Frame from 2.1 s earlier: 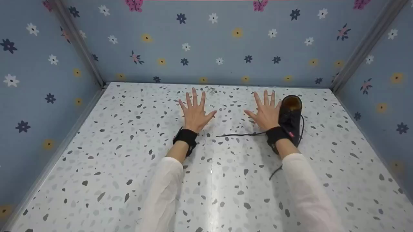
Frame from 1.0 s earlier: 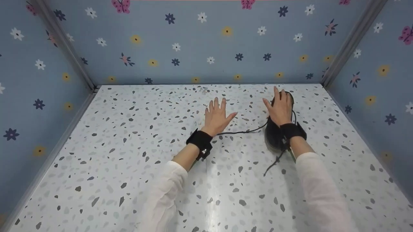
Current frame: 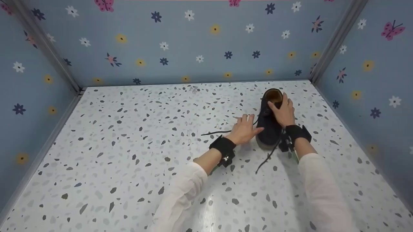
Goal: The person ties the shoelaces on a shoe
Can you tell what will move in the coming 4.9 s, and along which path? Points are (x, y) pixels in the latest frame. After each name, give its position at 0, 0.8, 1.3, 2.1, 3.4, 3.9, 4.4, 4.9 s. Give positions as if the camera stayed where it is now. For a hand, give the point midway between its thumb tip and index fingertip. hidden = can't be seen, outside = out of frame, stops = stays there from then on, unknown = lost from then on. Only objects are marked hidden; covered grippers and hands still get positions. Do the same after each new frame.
dark navy shoe: (269, 119) (274, 117) (272, 117) (261, 119) (245, 120) (240, 120) (237, 121) (234, 121)
black shoelace end: (226, 131) (226, 131) (226, 131) (220, 134) (206, 137) (201, 139) (198, 140) (195, 141)
black shoelace end: (269, 155) (269, 155) (269, 155) (267, 156) (260, 159) (259, 161) stops
left hand: (253, 118) (260, 122) (260, 122) (250, 123) (236, 123) (233, 124) (230, 125) (227, 125)
right hand: (272, 95) (273, 98) (272, 99) (263, 100) (247, 99) (243, 99) (239, 99) (237, 100)

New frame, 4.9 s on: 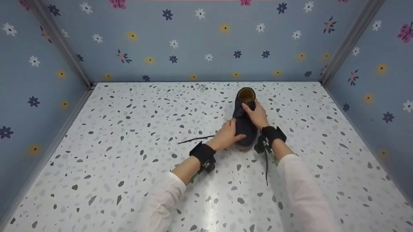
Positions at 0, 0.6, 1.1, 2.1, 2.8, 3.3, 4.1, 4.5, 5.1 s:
dark navy shoe: (244, 119) (242, 118) (237, 118) (230, 119) (226, 119) stops
black shoelace end: (206, 137) (203, 138) (200, 139) (192, 140) (188, 141) (186, 142) (192, 141) stops
black shoelace end: (267, 161) (266, 161) (265, 162) (262, 164) (262, 164) (262, 164) (258, 158) stops
left hand: (234, 124) (232, 124) (228, 124) (222, 125) (218, 126) (216, 125) (226, 130) (224, 131) (220, 134)

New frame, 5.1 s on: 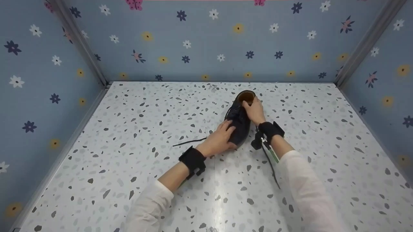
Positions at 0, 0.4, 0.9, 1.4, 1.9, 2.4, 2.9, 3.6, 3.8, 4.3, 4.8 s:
black shoelace end: (201, 140) (201, 140) (201, 140) (202, 137) (196, 139) (201, 136) (198, 135) (234, 105) (236, 105) (197, 133) (198, 131)
black shoelace end: (270, 161) (266, 155) (265, 153) (266, 156) (266, 159) (266, 158) (266, 159) (267, 161) (267, 163) stops
left hand: (231, 134) (228, 131) (228, 131) (223, 129) (219, 127) (223, 127) (218, 124) (214, 118) (212, 117) (214, 120) (215, 117)
right hand: (245, 96) (245, 93) (246, 92) (252, 95) (257, 98) (254, 92) (257, 95) (263, 102) (265, 103) (259, 98) (255, 104)

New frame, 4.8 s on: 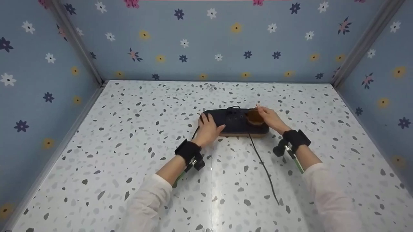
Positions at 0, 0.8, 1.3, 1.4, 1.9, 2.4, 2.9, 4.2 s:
black shoelace end: (196, 131) (195, 127) (196, 126) (196, 126) (198, 117) (200, 114) (199, 114) (208, 110)
black shoelace end: (264, 166) (263, 166) (264, 166) (264, 167) (257, 172) (250, 170) (254, 175) (249, 176)
left hand: (212, 117) (210, 113) (223, 120) (224, 120) (222, 117) (219, 116) (242, 133) (238, 146)
right hand: (253, 104) (252, 110) (246, 106) (245, 107) (243, 113) (242, 115) (228, 103) (227, 112)

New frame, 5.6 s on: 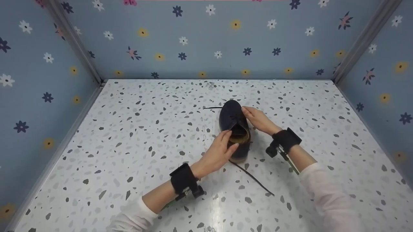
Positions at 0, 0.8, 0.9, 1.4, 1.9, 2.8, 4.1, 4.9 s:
black shoelace end: (214, 108) (214, 107) (214, 107) (214, 107) (248, 118) (251, 112) (273, 130) (269, 130)
black shoelace end: (248, 174) (200, 122) (196, 120) (213, 126) (194, 131) stops
left hand: (228, 135) (208, 114) (204, 113) (204, 114) (234, 115) (234, 118) (234, 118) (230, 121)
right hand: (237, 106) (244, 111) (245, 111) (245, 113) (241, 113) (248, 107) (271, 117) (246, 115)

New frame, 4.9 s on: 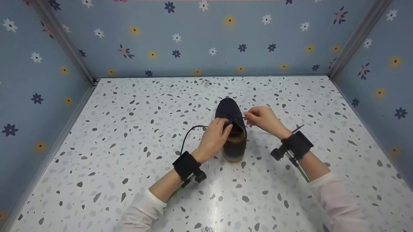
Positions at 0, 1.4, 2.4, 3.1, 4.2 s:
black shoelace end: (265, 128) (271, 131) (256, 111) (251, 110) (244, 100)
black shoelace end: (190, 130) (200, 130) (198, 131) (197, 132) (218, 104)
left hand: (225, 120) (225, 106) (221, 107) (218, 107) (224, 106)
right hand: (241, 113) (246, 124) (239, 110) (235, 112) (235, 98)

